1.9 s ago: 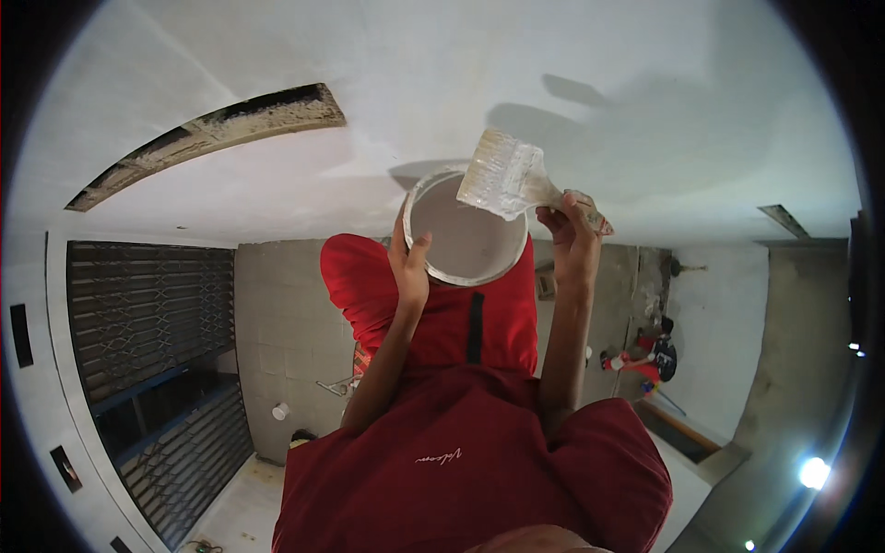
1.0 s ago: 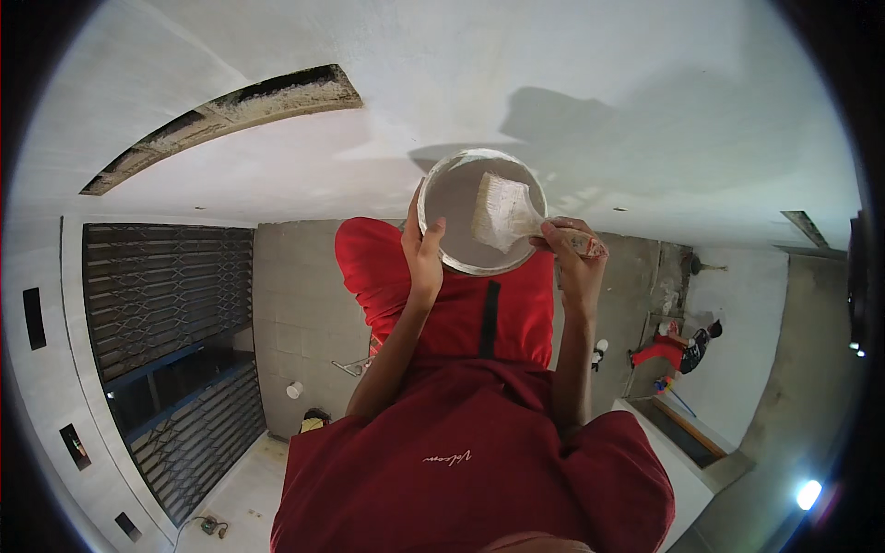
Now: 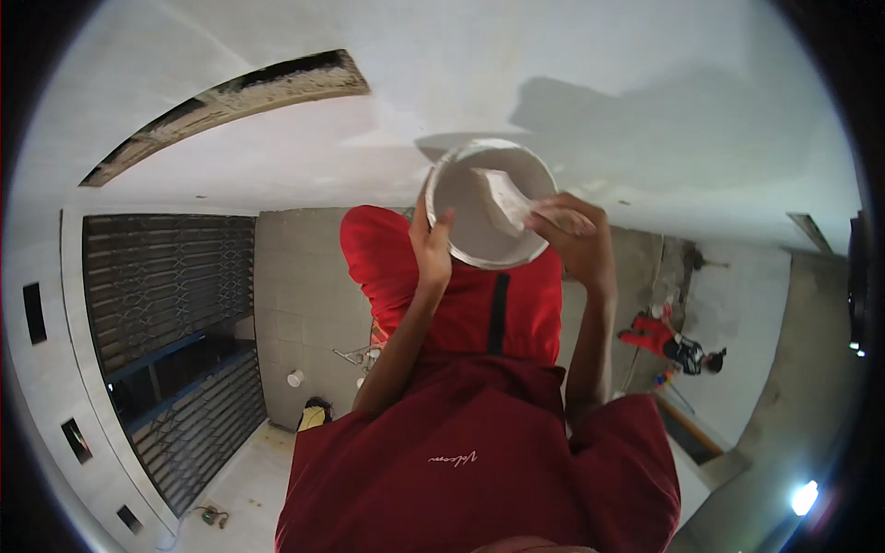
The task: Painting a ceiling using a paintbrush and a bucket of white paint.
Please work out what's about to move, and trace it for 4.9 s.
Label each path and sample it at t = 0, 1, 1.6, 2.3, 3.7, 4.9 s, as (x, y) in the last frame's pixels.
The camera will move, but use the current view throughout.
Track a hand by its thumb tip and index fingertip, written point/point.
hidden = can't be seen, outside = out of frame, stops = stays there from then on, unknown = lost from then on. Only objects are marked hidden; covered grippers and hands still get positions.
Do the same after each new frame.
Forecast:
wide paintbrush: (523, 209) (533, 204) (570, 203) (583, 165) outside (380, 79)
right hand: (533, 214)/(536, 205) (553, 206)/(555, 197) (598, 223)/(586, 208) (617, 190)/(599, 169) outside (384, 110)/(385, 101)

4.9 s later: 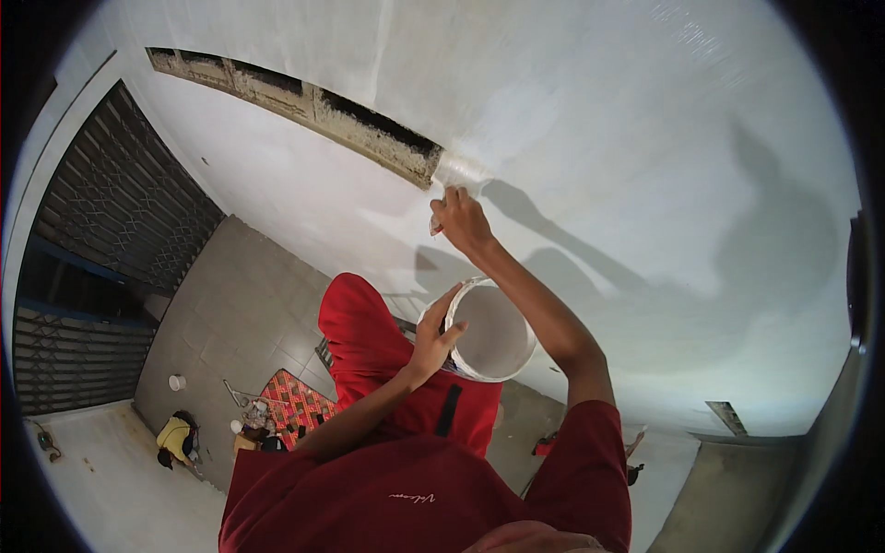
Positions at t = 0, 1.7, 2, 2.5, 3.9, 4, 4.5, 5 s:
wide paintbrush: (451, 185) (554, 109) (473, 188) (609, 14) (521, 137) (489, 191) (626, 67) (457, 204)
right hand: (438, 210)/(444, 204) (529, 140)/(531, 128) (457, 212)/(459, 209) (592, 4)/outside (503, 165)/(505, 158) (470, 223)/(474, 214) (617, 56)/(619, 46) (450, 228)/(451, 223)

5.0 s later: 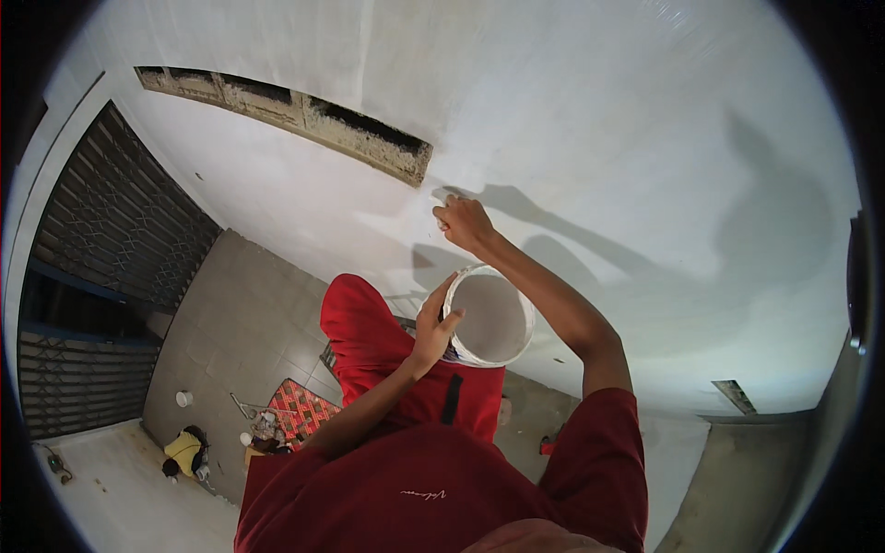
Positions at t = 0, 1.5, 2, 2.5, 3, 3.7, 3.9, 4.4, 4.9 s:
wide paintbrush: (447, 199) outside (494, 84) (571, 261) (484, 324) (466, 315) (484, 313) (515, 323) (508, 323)
right hand: (442, 223)/(442, 218) outside (473, 121)/(475, 115) (585, 273)/(593, 271) (482, 330)/(486, 323) (472, 319)/(466, 310) (482, 319)/(484, 310) (523, 326)/(530, 320) (516, 326)/(521, 322)

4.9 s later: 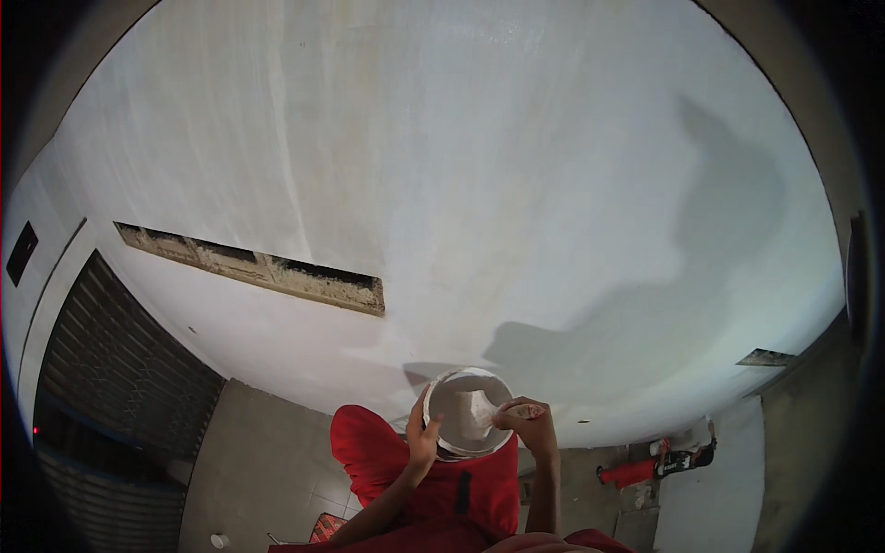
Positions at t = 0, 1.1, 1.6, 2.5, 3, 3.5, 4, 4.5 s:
wide paintbrush: (489, 412) (505, 407) (541, 360) (381, 56) (383, 231) (397, 104) (398, 16) (393, 243)
right hand: (498, 413)/(501, 407) (514, 414)/(517, 409) (567, 363)/(573, 360) (390, 70)/(372, 63) (386, 235)/(387, 232) (390, 138)/(381, 128) (387, 21)/(392, 19) (394, 264)/(393, 261)

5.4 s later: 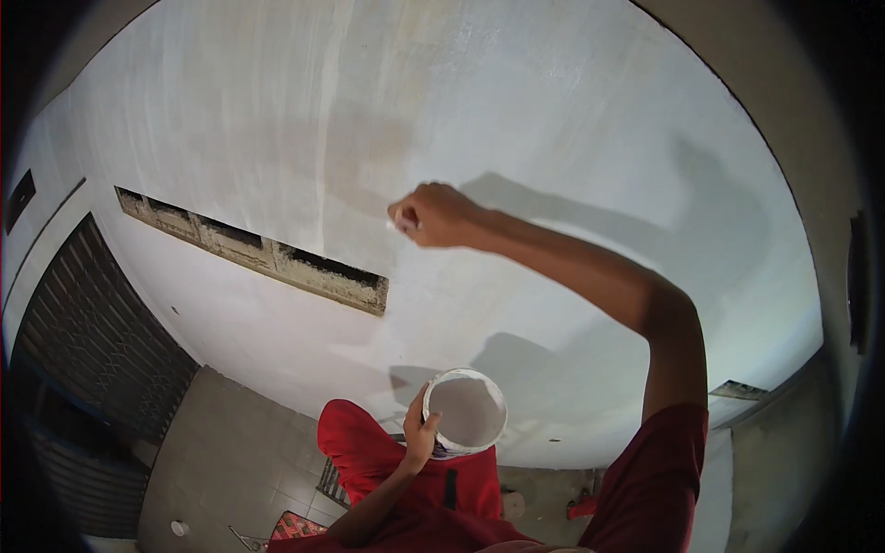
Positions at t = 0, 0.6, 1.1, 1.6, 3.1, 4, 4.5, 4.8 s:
wide paintbrush: (402, 218) (418, 151) (411, 277) hidden (555, 45) (580, 49) (498, 275) (617, 98)
right hand: (406, 222)/(415, 223) (408, 149)/(420, 145) (417, 288)/(408, 287) (462, 123)/(468, 128) (549, 43)/(557, 25) (576, 44)/(572, 28) (491, 312)/(494, 301) (606, 89)/(599, 64)

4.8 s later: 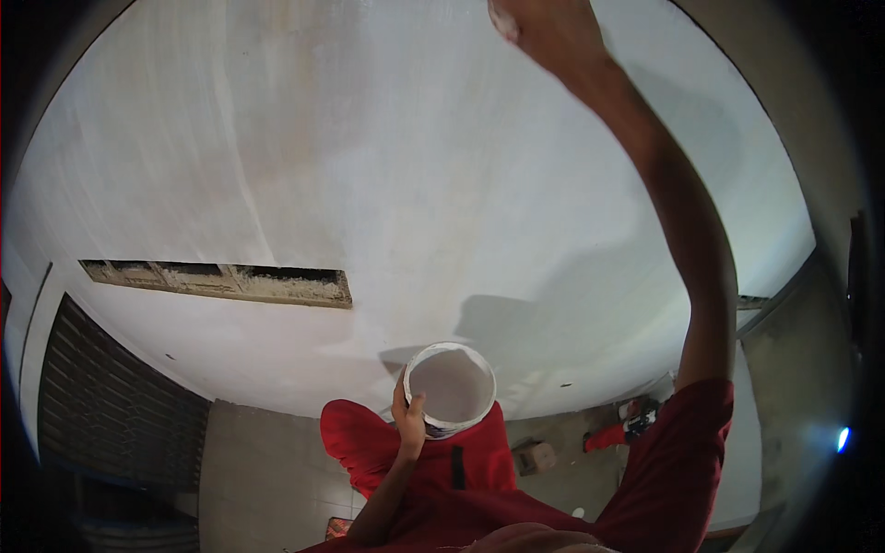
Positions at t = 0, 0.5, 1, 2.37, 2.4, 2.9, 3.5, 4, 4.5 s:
wide paintbrush: (503, 22) (426, 234) hidden (395, 241) (399, 216) (461, 75) (441, 152) (426, 212) (496, 56)
right hand: (488, 17)/outside (436, 254)/(437, 253) outside (407, 241)/(406, 244) (411, 219)/(410, 224) (453, 118)/(445, 103) (530, 27)/(544, 35) (424, 255)/(428, 242) (489, 60)/(489, 51)

